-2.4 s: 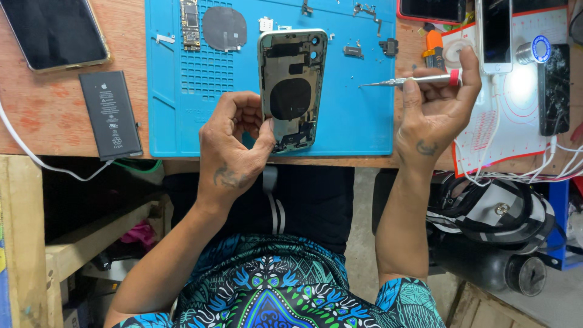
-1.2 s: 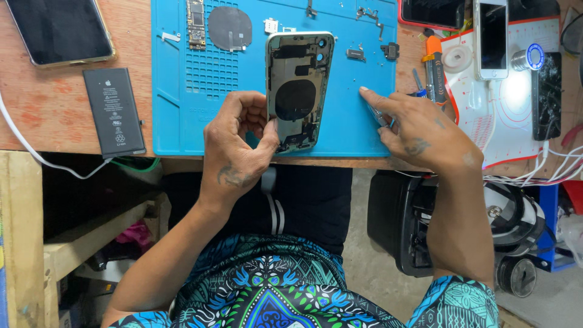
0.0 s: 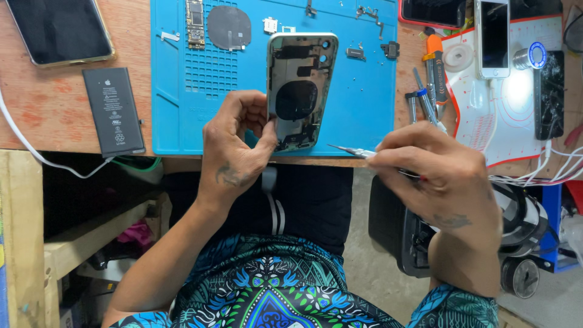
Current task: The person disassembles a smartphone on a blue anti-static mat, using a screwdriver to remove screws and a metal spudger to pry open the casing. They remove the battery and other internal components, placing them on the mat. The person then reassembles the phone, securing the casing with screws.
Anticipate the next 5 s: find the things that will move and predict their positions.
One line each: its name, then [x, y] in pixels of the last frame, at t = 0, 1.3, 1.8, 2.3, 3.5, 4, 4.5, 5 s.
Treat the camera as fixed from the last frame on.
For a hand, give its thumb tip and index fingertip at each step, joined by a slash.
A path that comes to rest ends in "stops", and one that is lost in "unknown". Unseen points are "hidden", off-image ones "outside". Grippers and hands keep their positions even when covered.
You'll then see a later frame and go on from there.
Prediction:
open smartphone rear housing: [299, 94] [311, 103] [312, 104] [311, 102] stops
silver screwdriver with red cap: [373, 157] [349, 141] [350, 139] hidden hidden hidden hidden hidden
left hand: [279, 121]/[273, 103] [283, 133]/[278, 114] stops
right hand: [374, 167]/[375, 153] [335, 149]/[339, 131] [332, 147]/[339, 128] [307, 129]/[326, 79] [308, 128]/[325, 78] [307, 129]/[325, 81] [303, 123]/[324, 76] [308, 135]/[314, 88]

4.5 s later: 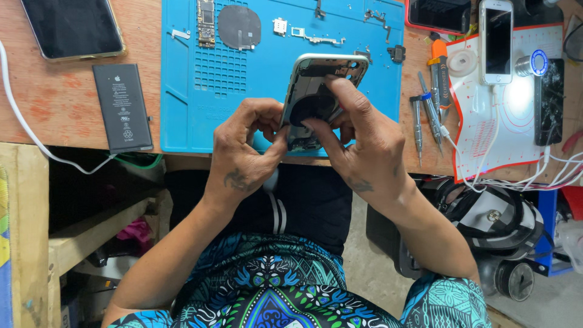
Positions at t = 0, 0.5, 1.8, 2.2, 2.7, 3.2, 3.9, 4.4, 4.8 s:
right hand: [310, 124]/[333, 78] [314, 135]/[325, 89] [320, 129]/[341, 83] [318, 128]/[347, 80] [319, 129]/[347, 79] [312, 129]/[335, 82] [319, 124]/[349, 80] [320, 124]/[348, 74] [319, 125]/[344, 74]

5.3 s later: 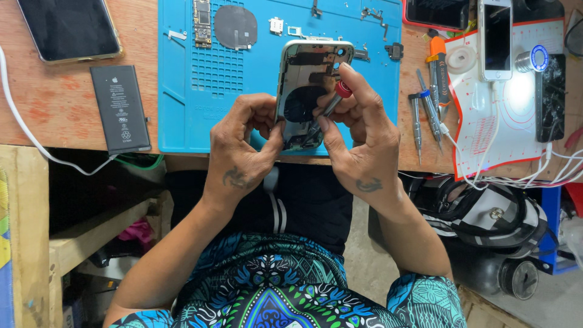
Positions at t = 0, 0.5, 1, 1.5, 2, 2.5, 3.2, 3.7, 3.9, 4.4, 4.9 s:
silver screwdriver with red cap: [332, 105] [334, 106] [337, 108] [334, 109] [339, 109] [447, 84] [423, 72] [400, 121] [398, 124] [387, 115] [391, 116]
right hand: [319, 121]/[346, 74] [320, 123]/[347, 77] [323, 124]/[352, 79] [319, 125]/[345, 81] [324, 124]/[353, 80] [438, 89]/[499, 53] [418, 70]/[462, 45] [394, 131]/[396, 106] [390, 131]/[389, 109] [379, 121]/[377, 90] [389, 129]/[378, 91]

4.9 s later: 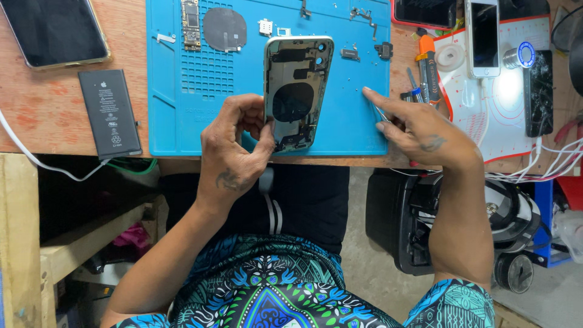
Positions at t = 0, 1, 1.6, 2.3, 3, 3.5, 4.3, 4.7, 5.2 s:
silver screwdriver with red cap: [382, 115] [415, 111] [413, 122] stops
black charging port flex cable: hidden hidden [296, 140] [297, 139] [295, 140] [295, 141] [300, 145] [377, 127] [366, 111]
right hand: [381, 127]/[368, 90] [396, 112]/[413, 77] [312, 132]/[316, 113] [315, 134]/[320, 126] [309, 142]/[313, 127] [311, 141]/[310, 129] [324, 140]/[327, 129] [397, 118]/[408, 109] [384, 95]/[388, 93]

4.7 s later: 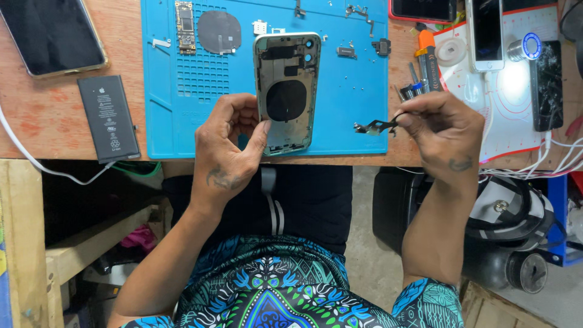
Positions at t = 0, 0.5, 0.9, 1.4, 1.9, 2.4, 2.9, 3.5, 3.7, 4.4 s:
open smartphone rear housing: [287, 94] [283, 95] [283, 95] [283, 94] [282, 94] [280, 94] [281, 93] [285, 99] [287, 106] [278, 92]
black charging port flex cable: [376, 126] [366, 110] [361, 103] [362, 101] stops
right hand: [397, 116]/[408, 106] [384, 93]/[388, 90] [374, 85]/[379, 82] [374, 76]/[375, 73] [376, 76]/[376, 72] [379, 78]/[380, 68] [405, 113]/[410, 107] [391, 127]/[394, 122] [389, 130]/[391, 125] [362, 136]/[365, 131]

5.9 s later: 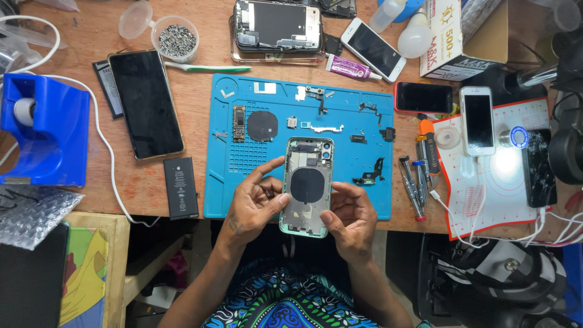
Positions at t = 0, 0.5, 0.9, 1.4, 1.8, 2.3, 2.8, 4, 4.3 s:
left hand: [287, 198]/[283, 159] [290, 200]/[287, 161] [290, 199]/[289, 161] [291, 197]/[290, 162] [293, 198]/[289, 161] [297, 210]/[290, 163] [299, 209]/[292, 168] [294, 199]/[291, 163] [294, 197]/[291, 162]
right hand: [323, 215]/[334, 187] [320, 223]/[334, 191] [316, 227]/[331, 192] [315, 227]/[329, 189] [328, 214]/[337, 186] [327, 213]/[335, 189] [327, 211]/[337, 185] [327, 216]/[337, 189] [327, 216]/[337, 188]

